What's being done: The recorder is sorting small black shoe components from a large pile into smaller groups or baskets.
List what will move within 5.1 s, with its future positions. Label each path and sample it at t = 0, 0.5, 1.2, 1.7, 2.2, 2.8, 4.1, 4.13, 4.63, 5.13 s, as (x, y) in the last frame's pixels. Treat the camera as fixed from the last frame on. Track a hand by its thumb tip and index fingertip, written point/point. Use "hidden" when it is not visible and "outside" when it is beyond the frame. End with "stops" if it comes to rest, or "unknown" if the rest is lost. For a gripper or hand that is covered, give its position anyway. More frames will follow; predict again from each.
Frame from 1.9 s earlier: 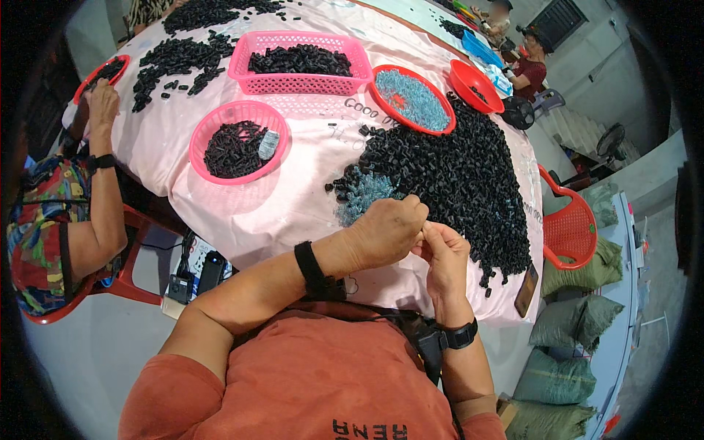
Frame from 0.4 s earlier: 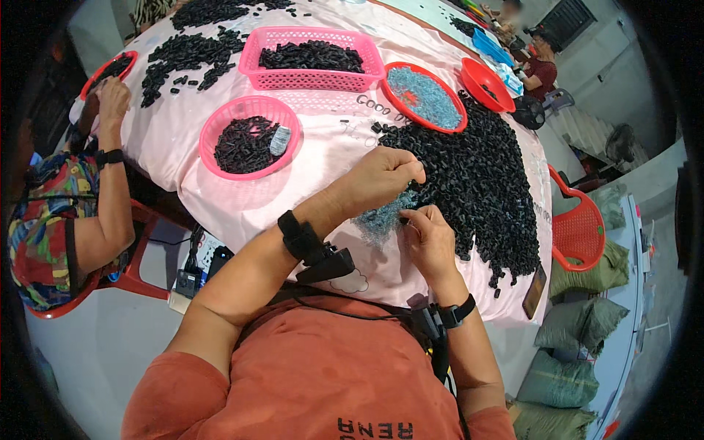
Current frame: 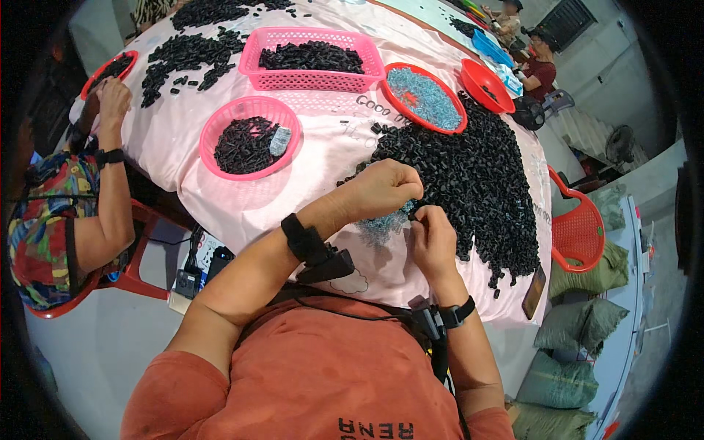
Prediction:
small black shoe component: (414, 217) (420, 215) hidden hidden hidden hidden (437, 207) (437, 207) (444, 207) (445, 209)
left hand: (420, 190)/(417, 197) (419, 207)/(413, 205) (424, 195)/(421, 204) (424, 195)/(419, 203) (423, 196)/(418, 203) (421, 203)/(415, 208) (429, 199)/(424, 207) (429, 199)/(424, 207) (437, 203)/(431, 211) (437, 207)/(431, 213)
right hand: (416, 223)/(418, 216) (425, 217)/(430, 205) (442, 215)/(439, 209) (421, 229)/(419, 223) (421, 228)/(421, 222) (441, 216)/(437, 218) (446, 210)/(443, 207) (445, 210)/(443, 208) (454, 206)/(449, 203) (458, 207)/(452, 207)

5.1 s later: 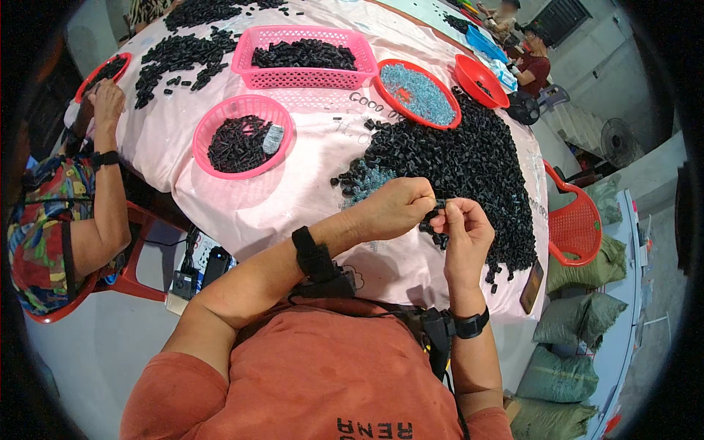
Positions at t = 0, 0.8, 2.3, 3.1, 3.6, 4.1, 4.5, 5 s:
small black shoe component: (440, 205) (450, 204) (450, 201) (449, 199) (450, 204) (436, 217) stops
left hand: (432, 202)/(426, 209) (442, 207)/(437, 212) (438, 204)/(435, 211) (439, 204)/(437, 209) (442, 210)/(438, 197) (435, 235)/(441, 206) (433, 231)/(431, 210) (437, 232)/(434, 213)
right hand: (453, 202)/(447, 203) (458, 204)/(452, 201) (465, 201)/(457, 194) (461, 198)/(451, 196) (460, 195)/(445, 196) (444, 206)/(430, 208) stops

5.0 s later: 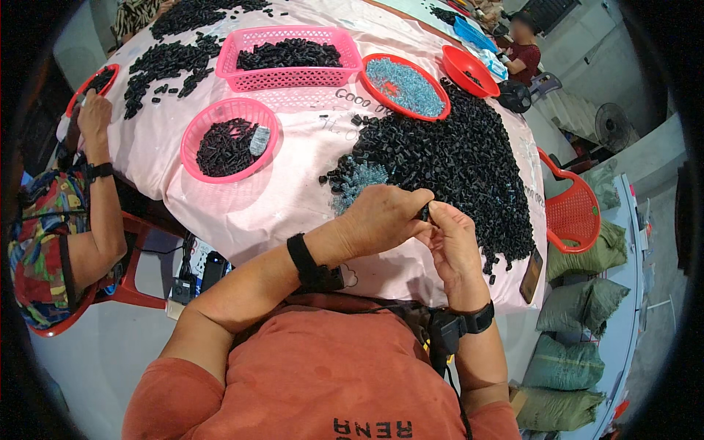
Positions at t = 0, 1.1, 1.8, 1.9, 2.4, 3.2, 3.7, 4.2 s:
left hand: (429, 225)/(424, 206) (424, 216)/(425, 194) (429, 227)/(428, 207) (427, 226)/(427, 208) (422, 222)/(422, 201) (427, 225)/(414, 215) (427, 218)/(428, 206) (428, 208)/(427, 205)
right hand: (434, 202)/(423, 205) (431, 205)/(420, 204) (436, 206)/(424, 206) (434, 207)/(422, 207) (432, 209)/(418, 212) (435, 211)/(422, 212) (431, 215)/(418, 215) (435, 217)/(435, 212)

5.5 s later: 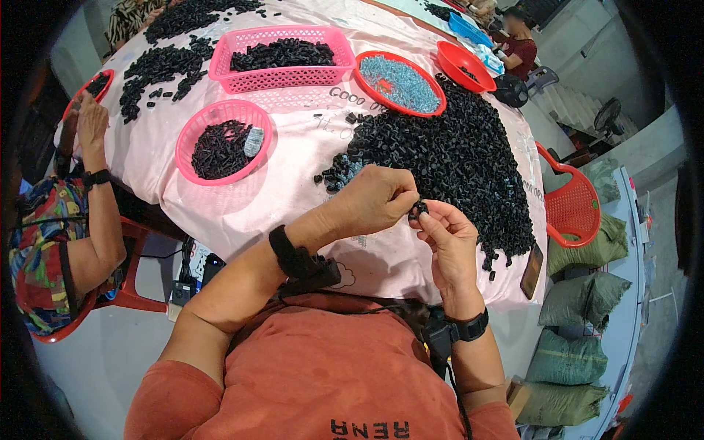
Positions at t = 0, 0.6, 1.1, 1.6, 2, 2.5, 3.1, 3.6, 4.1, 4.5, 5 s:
left hand: (415, 195)/(406, 200) (413, 204)/(400, 206) (411, 227)/(399, 216) (409, 229)/(401, 214) (414, 230)/(402, 220) (391, 143)/(392, 158) (404, 157)/(408, 172) (407, 202)/(399, 205) (403, 192)/(398, 192) stops
right hand: (423, 216)/(423, 202) (413, 214)/(407, 208) (417, 211)/(410, 212) (415, 215)/(404, 218) (418, 215)/(408, 217) (443, 210)/(431, 211) (366, 242)/(378, 240) (407, 212)/(409, 217) (432, 204)/(434, 202) (447, 228)/(446, 225) (415, 223)/(415, 210)

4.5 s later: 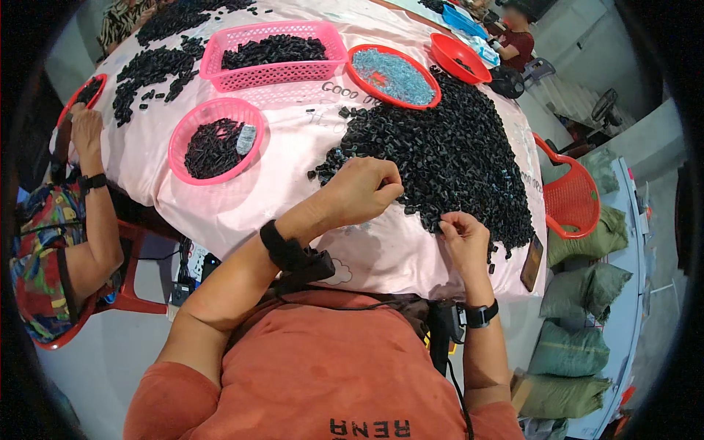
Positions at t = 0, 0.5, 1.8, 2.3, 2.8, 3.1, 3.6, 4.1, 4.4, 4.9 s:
small black shoe component: hidden (410, 211) (411, 204) (411, 208) (415, 205) (417, 203) (408, 203) (401, 204) stops
left hand: (398, 188)/(391, 189) (400, 189)/(393, 190) (404, 193)/(397, 197) (411, 199)/(401, 201) (405, 216)/(396, 215) (363, 169)/(356, 172) (302, 179)/(305, 173) (316, 173)/(313, 165) (379, 195)/(379, 190) (394, 201)/(389, 199)
right hand: (445, 221)/(444, 218) (412, 218)/(412, 204) (418, 207)/(415, 196) (417, 209)/(416, 195) (409, 215)/(405, 202) (417, 208)/(414, 196) (414, 202)/(407, 193) (407, 204)/(399, 196) stops

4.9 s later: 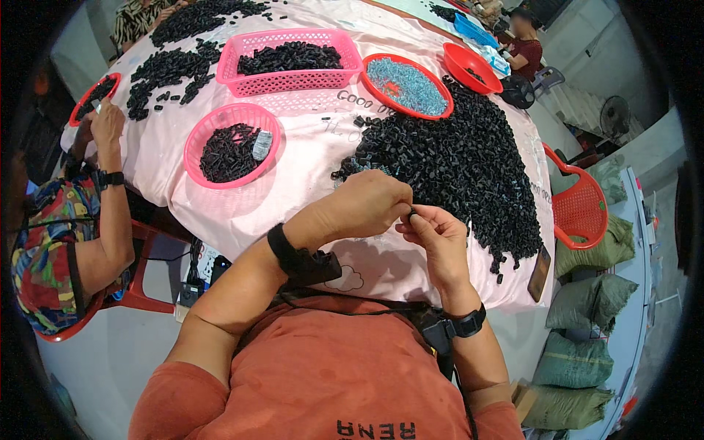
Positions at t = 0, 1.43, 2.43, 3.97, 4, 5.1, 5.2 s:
pink rectangular basket: (289, 62) (289, 62) (289, 62) (289, 62) (289, 62) (289, 74) (291, 77)
small black shoe component: (411, 213) (416, 217) (422, 225) hidden hidden hidden hidden
left hand: (407, 210)/(402, 208) (414, 226)/(407, 216) (418, 233)/(410, 224) (324, 31)/(325, 45) (314, 20)/(316, 34) (315, 114)/(314, 106) (317, 123)/(313, 115)
right hand: (414, 216)/(407, 207) (421, 217)/(414, 213) (426, 219)/(415, 222) (421, 225)/(414, 223) stops

